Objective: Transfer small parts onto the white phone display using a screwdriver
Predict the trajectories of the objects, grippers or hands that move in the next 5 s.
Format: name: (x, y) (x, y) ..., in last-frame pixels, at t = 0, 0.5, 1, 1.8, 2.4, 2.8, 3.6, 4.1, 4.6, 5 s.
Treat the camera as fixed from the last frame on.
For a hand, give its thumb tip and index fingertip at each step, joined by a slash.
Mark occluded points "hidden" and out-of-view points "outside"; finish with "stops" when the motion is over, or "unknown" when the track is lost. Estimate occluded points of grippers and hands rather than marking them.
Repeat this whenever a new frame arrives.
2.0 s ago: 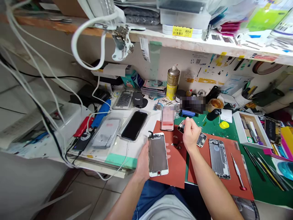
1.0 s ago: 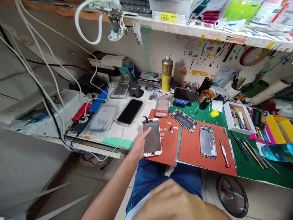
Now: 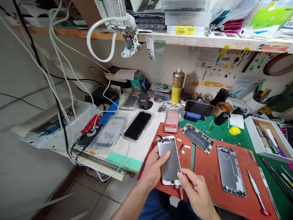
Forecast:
white phone display: (169, 161) (168, 161) (167, 161) (157, 149) (160, 147) (160, 148) (163, 147) stops
small home button assembly: (182, 152) (182, 152) (182, 152) (182, 152) (182, 152) (182, 150) (169, 164) (169, 162) (170, 159) (170, 164)
left hand: (170, 152)/(169, 144) (169, 149)/(168, 139) (173, 155)/(169, 141) (149, 142)/(160, 136) (153, 140)/(162, 134) (152, 142)/(162, 135) (164, 167)/(164, 137) (167, 169)/(160, 135) (168, 168)/(160, 134) (169, 162)/(160, 135)
right hand: (179, 175)/(174, 181) (175, 177)/(183, 193) (174, 181)/(185, 197) (202, 184)/(197, 187) (202, 160)/(197, 159) (187, 151)/(184, 151) (173, 164)/(172, 166) (171, 163)/(170, 169) (173, 161)/(172, 163) (172, 167)/(179, 167)

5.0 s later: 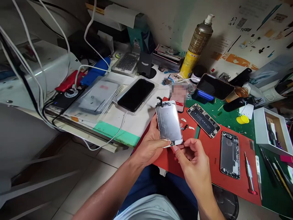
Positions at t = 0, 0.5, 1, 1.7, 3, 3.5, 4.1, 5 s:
left hand: (176, 141)/(165, 110) (174, 144)/(164, 112) (174, 144)/(163, 111) (172, 148)/(165, 111) (175, 146)/(162, 111) (174, 146)/(163, 111) (174, 146)/(164, 112) (169, 150)/(163, 116)
right hand: (175, 147)/(183, 147) (175, 144)/(182, 147) (174, 144)/(182, 147) (174, 144)/(182, 146) (171, 144)/(180, 146) (172, 144)/(180, 146) (172, 144)/(181, 146) (178, 144)/(181, 139)

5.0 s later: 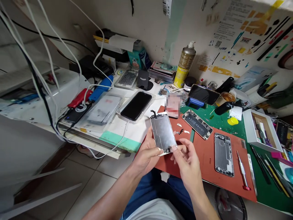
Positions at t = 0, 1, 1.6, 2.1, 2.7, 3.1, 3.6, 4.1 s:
small metal bracket: (187, 131) hidden (186, 130) (191, 130) (165, 170) (164, 155) stops
left hand: (166, 151)/(160, 122) (159, 157)/(160, 141) (159, 156)/(160, 141) (155, 156)/(159, 144) (162, 173)/(163, 182) (153, 164)/(162, 159) (151, 166)/(163, 156) (151, 166)/(163, 156)
right hand: (174, 145)/(177, 142) (190, 132)/(184, 130) (194, 130)/(188, 131) (195, 133)/(192, 136) (167, 170)/(167, 176) (167, 153)/(168, 158) stops

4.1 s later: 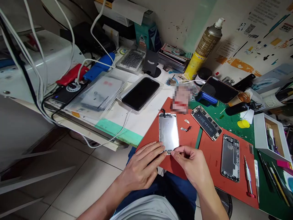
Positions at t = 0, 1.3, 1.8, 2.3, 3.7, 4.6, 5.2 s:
red-capped precision screwdriver: (248, 177) (248, 177) (248, 177) (253, 170) (220, 148) (189, 145) (189, 146)
right hand: (172, 150)/(171, 156) (176, 148)/(177, 155) (219, 177)/(214, 187) (257, 180)/(250, 178) (212, 144)/(231, 141) (184, 144)/(202, 137) (181, 146)/(201, 138)

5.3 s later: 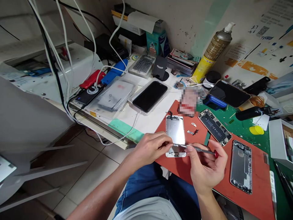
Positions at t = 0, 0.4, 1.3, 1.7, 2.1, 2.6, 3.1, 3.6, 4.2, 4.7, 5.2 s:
red-capped precision screwdriver: (196, 149) (196, 149) (203, 150) (201, 163) (199, 162) (193, 160) (188, 158) (189, 158) (223, 154) (223, 156) (196, 150)
left hand: (172, 143)/(173, 145) (171, 144)/(173, 145) (173, 148)/(176, 144) (163, 151)/(178, 156) (164, 153)/(176, 160) (165, 154)/(173, 161) (164, 154)/(173, 161) (163, 154)/(174, 160) (164, 151)/(179, 156) (172, 146)/(174, 148) (176, 149)/(176, 147)
right hand: (188, 148)/(209, 141) (188, 148)/(208, 141) (200, 148)/(221, 142) (194, 163)/(211, 155) (191, 161)/(206, 153) (189, 161)/(190, 152) (183, 155)/(184, 155) (185, 157)/(183, 157) (219, 153)/(237, 150) (219, 154)/(234, 157) (199, 147)/(208, 147)

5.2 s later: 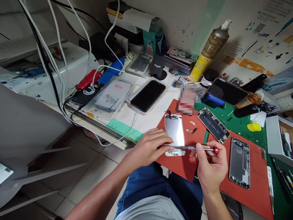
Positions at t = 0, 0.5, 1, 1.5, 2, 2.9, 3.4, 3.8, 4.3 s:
red-capped precision screwdriver: (195, 149) (196, 149) (195, 150) (194, 150) (196, 160) (182, 156) (178, 157) (178, 158) (182, 156)
left hand: (175, 148)/(175, 146) (174, 145)/(175, 148) (173, 145)/(175, 147) (173, 146)/(174, 147) (161, 143)/(174, 149) (158, 143)/(171, 150) (148, 126)/(155, 114) (148, 119)/(150, 100) (163, 143)/(170, 143)
right hand: (198, 145)/(207, 145) (196, 148)/(207, 147) (194, 149)/(205, 147) (194, 151)/(204, 147) (192, 158)/(201, 153) (184, 160)/(179, 154) (177, 155)/(172, 159) (177, 156)/(173, 158) (178, 154)/(176, 156)

